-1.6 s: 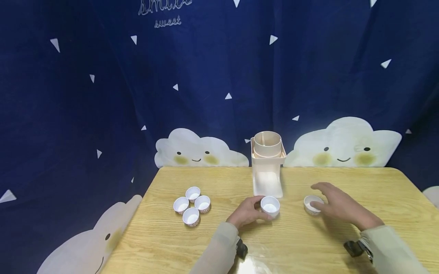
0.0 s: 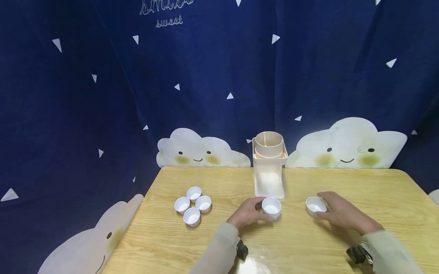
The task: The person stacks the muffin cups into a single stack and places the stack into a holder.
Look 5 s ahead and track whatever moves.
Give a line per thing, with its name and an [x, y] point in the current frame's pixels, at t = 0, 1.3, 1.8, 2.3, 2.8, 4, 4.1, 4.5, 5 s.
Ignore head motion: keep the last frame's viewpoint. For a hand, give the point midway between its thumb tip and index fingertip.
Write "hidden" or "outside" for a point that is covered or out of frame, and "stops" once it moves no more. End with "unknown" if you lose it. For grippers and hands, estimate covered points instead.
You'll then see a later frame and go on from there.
white muffin cup: [316, 205] [315, 205] [315, 204] [311, 203] [309, 202] [294, 199] [291, 198] [284, 197] [276, 198]
right hand: [317, 205] [317, 206] [316, 205] [312, 203] [309, 201] [296, 197] [294, 198] [286, 196] [277, 198]

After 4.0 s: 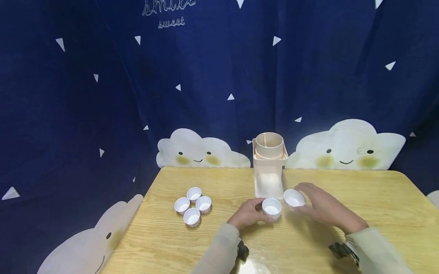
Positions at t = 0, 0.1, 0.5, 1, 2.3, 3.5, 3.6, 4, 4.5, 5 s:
white muffin cup: [294, 199] [291, 198] [284, 197] [276, 198] [272, 205] stops
left hand: [275, 212] [275, 212] [275, 212] [275, 212] [275, 212] [274, 212] [274, 212] [265, 207] [250, 208] [233, 210]
right hand: [296, 198] [294, 198] [286, 197] [277, 198] [274, 205] [281, 202] [283, 203] [287, 204] stops

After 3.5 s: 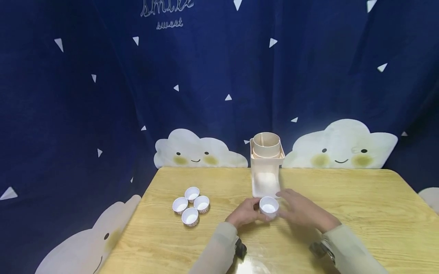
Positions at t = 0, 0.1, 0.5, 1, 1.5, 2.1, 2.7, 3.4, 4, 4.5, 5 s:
left hand: [272, 211] [271, 211] [263, 205] [248, 207] [232, 209] [207, 211] [203, 213] [190, 216] stops
right hand: [278, 201] [280, 201] [284, 202] [284, 203] [283, 202] [272, 204] [268, 206] stops

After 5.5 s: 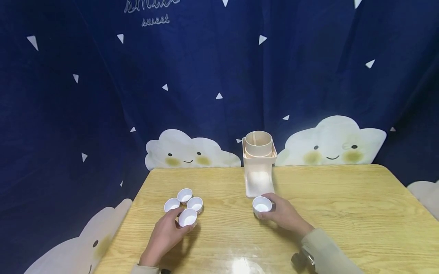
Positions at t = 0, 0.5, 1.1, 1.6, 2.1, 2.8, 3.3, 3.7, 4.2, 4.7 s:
white muffin cup: [188, 218] [196, 212] [216, 200] [239, 196] [256, 196] [258, 198] [258, 200] [260, 201] stops
left hand: [193, 220] [199, 212] [219, 201] [242, 196] [258, 197] [261, 199] stops

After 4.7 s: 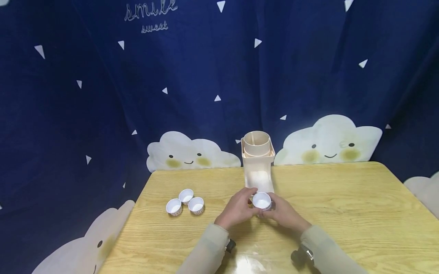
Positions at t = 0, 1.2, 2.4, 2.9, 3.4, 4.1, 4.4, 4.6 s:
white muffin cup: [174, 207] [174, 207] [174, 207] [173, 206] [173, 205] [172, 205] [177, 201] [184, 195]
left hand: [261, 200] [218, 202] [178, 201] [175, 203] [175, 205] [174, 204] [180, 200] [187, 195]

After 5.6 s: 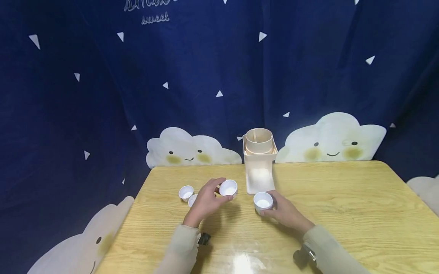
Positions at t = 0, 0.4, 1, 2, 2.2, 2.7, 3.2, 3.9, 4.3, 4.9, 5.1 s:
white muffin cup: [228, 189] [241, 188] [257, 194] [261, 197] [261, 198] stops
left hand: [231, 188] [243, 187] [260, 194] [264, 198] [263, 198] [265, 197] [256, 194] [225, 188] [201, 185] [185, 190] [187, 190]

